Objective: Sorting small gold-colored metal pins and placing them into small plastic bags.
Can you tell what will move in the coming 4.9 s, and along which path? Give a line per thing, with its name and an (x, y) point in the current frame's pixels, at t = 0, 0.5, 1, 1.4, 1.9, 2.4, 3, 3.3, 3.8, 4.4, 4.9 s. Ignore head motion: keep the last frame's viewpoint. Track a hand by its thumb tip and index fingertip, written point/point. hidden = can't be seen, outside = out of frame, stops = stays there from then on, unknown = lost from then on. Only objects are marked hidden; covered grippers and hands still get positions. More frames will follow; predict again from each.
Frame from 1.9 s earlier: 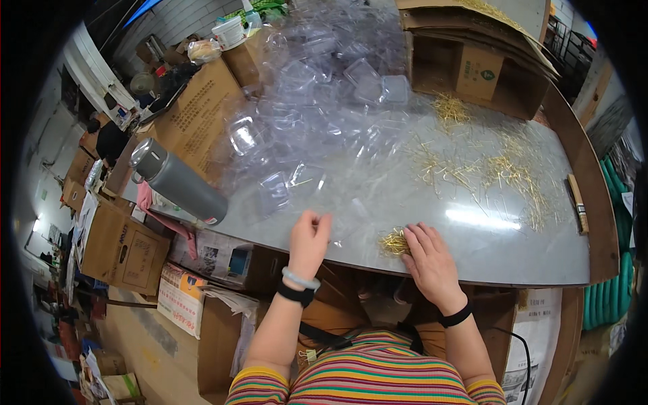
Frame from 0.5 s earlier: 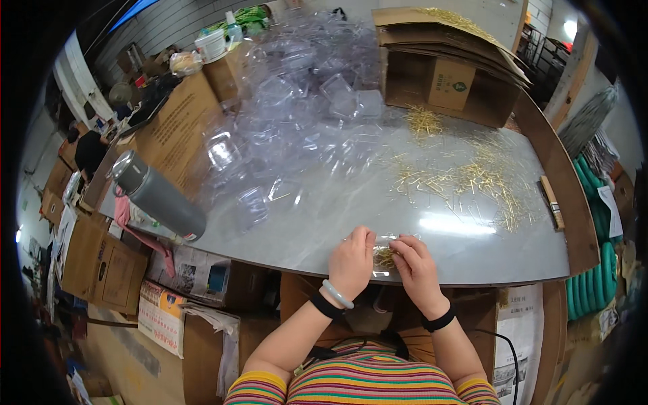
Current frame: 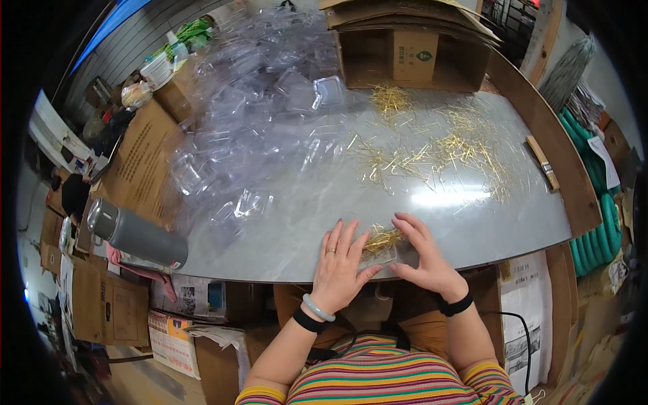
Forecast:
small clear plastic tray: (379, 250) (372, 249) stops
large bunch of gold pins: (382, 241) (373, 250) stops
right hand: (394, 264)/(394, 229) (398, 255)/(395, 231) (388, 255)/(387, 232) (396, 250)/(396, 235) (388, 255)/(390, 241) (386, 259)/(387, 252) (393, 255)/(393, 252) (387, 255)/(390, 251) (385, 253)/(388, 251) (389, 234)/(389, 231) (385, 266)/(392, 262)

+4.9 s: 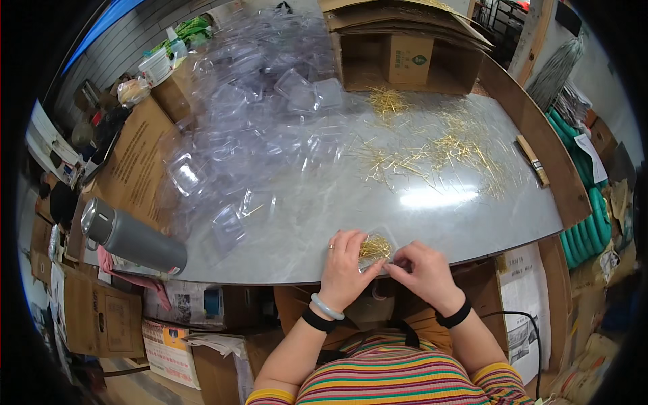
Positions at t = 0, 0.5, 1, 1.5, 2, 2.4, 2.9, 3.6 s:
right hand: (393, 262)/(399, 257) (392, 250)/(391, 243) (382, 254)/(391, 226) (372, 260)/(384, 222) (379, 263)/(382, 227) (397, 238)/(390, 219) (404, 265)/(407, 254) (382, 235)/(385, 231)

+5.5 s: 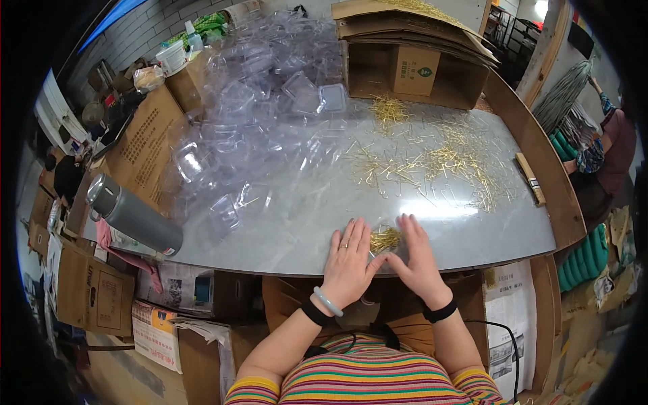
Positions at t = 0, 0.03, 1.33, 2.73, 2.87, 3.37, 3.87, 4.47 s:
small clear plastic tray: (383, 241) (383, 242) (383, 248) (374, 248) (377, 253) (381, 252) (354, 245) (327, 234)
large bunch of gold pins: (383, 240) (383, 241) (383, 247) (374, 247) (378, 251) (381, 251) (356, 245) (327, 234)
small bunch of gold pins: (376, 168) (376, 168) (376, 168) (376, 168) (376, 168) (376, 168) (379, 176) (382, 220)
left hand: (381, 257)/(366, 225) (381, 258)/(367, 226) (381, 264)/(366, 230) (361, 261)/(349, 228) (371, 264)/(364, 231) (375, 266)/(374, 239) (350, 265)/(347, 233) (323, 263)/(319, 240)
right hand: (389, 257)/(404, 217) (388, 258)/(401, 219) (389, 255)/(397, 232) (365, 261)/(374, 226) (368, 267)/(389, 220) (382, 270)/(387, 229) (366, 216)/(365, 184) (373, 264)/(372, 227)

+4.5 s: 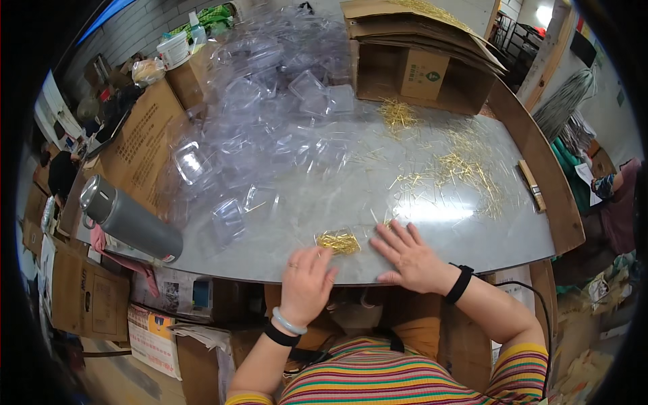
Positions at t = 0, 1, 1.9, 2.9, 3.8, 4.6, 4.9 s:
small clear plastic tray: (337, 243) (328, 240) (333, 216) stops
large bunch of gold pins: (337, 243) (330, 240) (333, 216) stops
small bunch of gold pins: (391, 228) (390, 241) (381, 252) (371, 252) (383, 254) (389, 255) (374, 253)
left hand: (332, 272)/(328, 249) (319, 251)/(316, 223) (378, 266)/(376, 231) (357, 262)/(351, 245) (372, 267)/(381, 241) (365, 259)/(375, 246) (345, 272)/(359, 244)
right hand: (381, 271)/(380, 234) (385, 253)/(386, 231) (391, 262)/(389, 245) (388, 260)/(388, 250) (392, 259)/(392, 240) (374, 294)/(374, 280) (355, 286)/(365, 264)

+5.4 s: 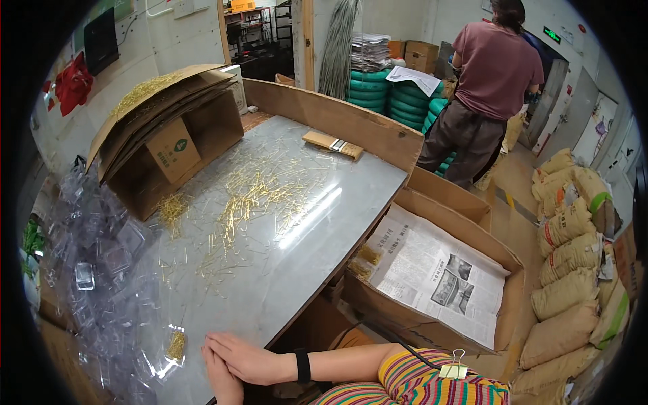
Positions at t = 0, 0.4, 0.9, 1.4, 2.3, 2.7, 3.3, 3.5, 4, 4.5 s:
small clear plastic tray: (176, 346) (176, 346) (176, 346) (176, 346) (176, 346) (176, 346) (183, 337) (183, 336) (186, 354) (265, 386)
large bunch of gold pins: (176, 346) (176, 346) (176, 346) (176, 346) (176, 346) (176, 346) (183, 337) (183, 336) (187, 356) (265, 386)
left hand: (227, 357)/(214, 337) (227, 359)/(219, 343) (230, 355)/(214, 337) (231, 354)/(217, 338) (228, 361)/(222, 349) (234, 368)/(230, 353) (179, 352)/(186, 358) (176, 351)/(184, 357) (179, 367)/(186, 369) (259, 393)/(265, 394)
right hand: (224, 363)/(208, 338) (239, 346)/(225, 336) (228, 351)/(211, 332) (231, 358)/(214, 337) (243, 357)/(232, 349) (248, 355)/(238, 350) (248, 339)/(239, 334) stops

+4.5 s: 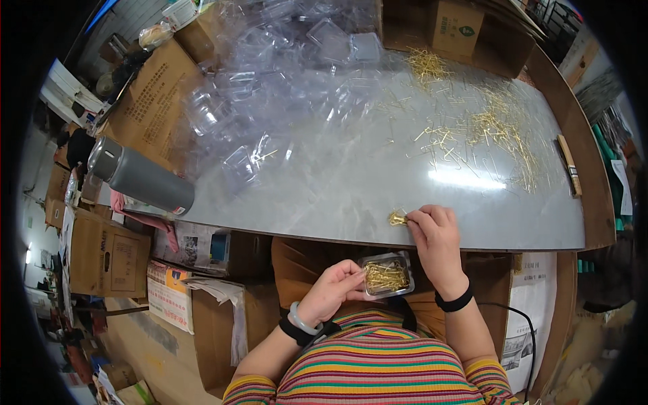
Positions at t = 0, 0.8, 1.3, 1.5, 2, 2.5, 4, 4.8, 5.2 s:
small clear plastic tray: (387, 275) (384, 239) (383, 217) (383, 218) (381, 220) (394, 221) (378, 215) (381, 213) (386, 213)
large bunch of gold pins: (386, 275) (382, 241) (383, 217) (383, 218) (381, 220) (394, 221) (378, 215) (381, 213) (386, 213)
left hand: (361, 272)/(364, 277) (369, 236)/(369, 239) (380, 230)/(369, 195) (382, 231)/(369, 196) (381, 232)/(370, 196) (380, 229)/(385, 200) (375, 254)/(367, 199) (377, 238)/(377, 196) (382, 237)/(376, 198)
right hand: (412, 226)/(413, 216) (399, 237)/(399, 217) (399, 217)/(396, 202) (402, 217)/(401, 199) (398, 223)/(391, 204) (395, 241)/(414, 207) (369, 237)/(377, 203) (386, 218)/(387, 193) (389, 221)/(395, 197)

